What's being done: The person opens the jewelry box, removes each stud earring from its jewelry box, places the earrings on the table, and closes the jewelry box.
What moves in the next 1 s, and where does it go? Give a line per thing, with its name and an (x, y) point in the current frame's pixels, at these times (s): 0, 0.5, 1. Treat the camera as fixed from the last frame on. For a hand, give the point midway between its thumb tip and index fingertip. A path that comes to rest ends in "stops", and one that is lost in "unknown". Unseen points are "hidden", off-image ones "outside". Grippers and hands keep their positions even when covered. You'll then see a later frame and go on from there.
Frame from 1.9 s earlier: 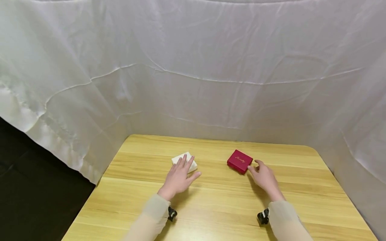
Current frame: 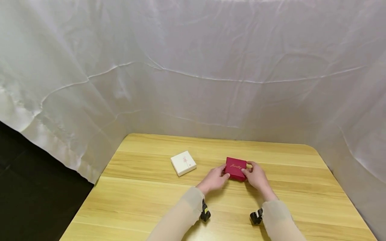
red jewelry box lid with gold lettering: (236, 167) (230, 172) (221, 180)
red jewelry box base with black insert: (235, 176) (229, 182) (221, 190)
left hand: (230, 168) (223, 170) (214, 178)
right hand: (246, 166) (239, 170) (231, 178)

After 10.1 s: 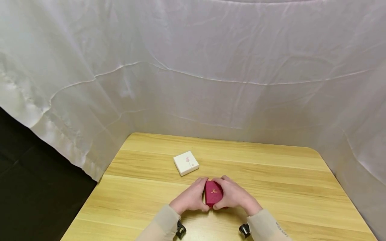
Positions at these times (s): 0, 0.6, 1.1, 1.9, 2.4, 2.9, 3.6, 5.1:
red jewelry box lid with gold lettering: (215, 192) (216, 192) (216, 192) (217, 192) (222, 190) (233, 186) (248, 174) (258, 165)
red jewelry box base with black insert: hidden hidden hidden (213, 206) (212, 198) (217, 197) stops
right hand: (213, 193) (214, 193) (213, 194) (216, 195) (221, 191) (232, 185) (248, 174) (260, 166)

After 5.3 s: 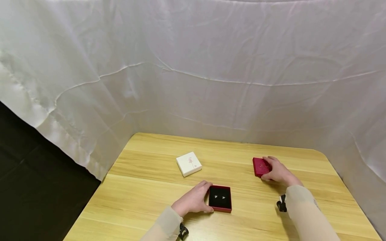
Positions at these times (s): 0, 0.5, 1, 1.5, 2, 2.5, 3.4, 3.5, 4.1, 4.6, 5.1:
small silver stud earring: (224, 197) (224, 197) (224, 197) (224, 197) (224, 197) (223, 198) (224, 198) (224, 198) (246, 188) (267, 191) (274, 195)
right hand: (263, 167) (251, 170) (229, 189) (225, 197) (224, 197) (224, 199) (225, 199) (225, 199) (248, 188) (269, 190) (276, 195)

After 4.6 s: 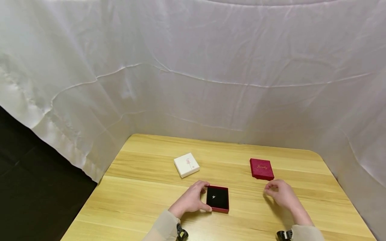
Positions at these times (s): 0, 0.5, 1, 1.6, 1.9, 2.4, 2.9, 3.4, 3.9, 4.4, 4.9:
small silver stud earring: (264, 191) (271, 195) stops
right hand: (266, 191) (273, 195) (273, 196) (268, 190) (255, 188) (223, 197) (215, 197) stops

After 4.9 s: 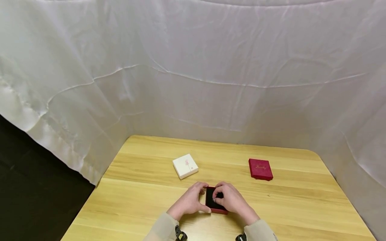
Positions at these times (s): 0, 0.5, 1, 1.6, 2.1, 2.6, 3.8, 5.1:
small silver stud earring: (213, 199) (215, 201) (226, 196) (265, 193) (274, 197) stops
right hand: (215, 200) (216, 201) (227, 196) (265, 193) (276, 197) (274, 196) (273, 174) (262, 170)

